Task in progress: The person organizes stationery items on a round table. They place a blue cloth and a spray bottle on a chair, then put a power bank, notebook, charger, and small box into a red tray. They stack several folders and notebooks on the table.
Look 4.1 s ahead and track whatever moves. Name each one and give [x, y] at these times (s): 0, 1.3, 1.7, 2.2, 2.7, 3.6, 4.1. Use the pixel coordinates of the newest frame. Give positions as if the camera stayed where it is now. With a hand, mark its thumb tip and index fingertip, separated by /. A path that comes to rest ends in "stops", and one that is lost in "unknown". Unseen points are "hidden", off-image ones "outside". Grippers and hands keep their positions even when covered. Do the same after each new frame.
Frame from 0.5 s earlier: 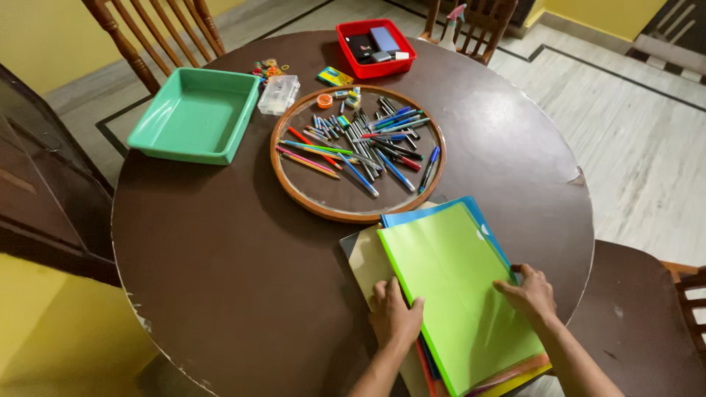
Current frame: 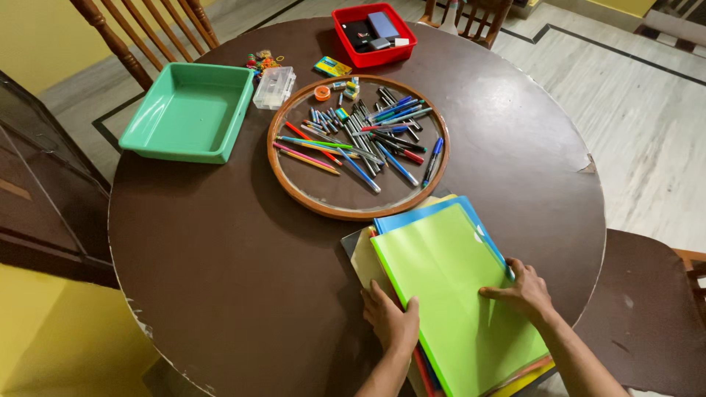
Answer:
stack of folders with green top: [452, 296] [371, 314] [325, 313] [268, 317] [233, 300] [236, 291] [236, 291]
left hand: [414, 299]/[369, 282] [308, 298]/[270, 292] [255, 303]/[219, 295] [184, 314]/[155, 318] [142, 308]/[116, 312] [215, 274]/[190, 251] [343, 263]/[325, 238]
right hand: [482, 293]/[509, 259] [393, 310]/[430, 293] [342, 311]/[376, 291] [277, 310]/[308, 283] [238, 284]/[258, 245] [240, 267]/[254, 234] [353, 263]/[363, 231]

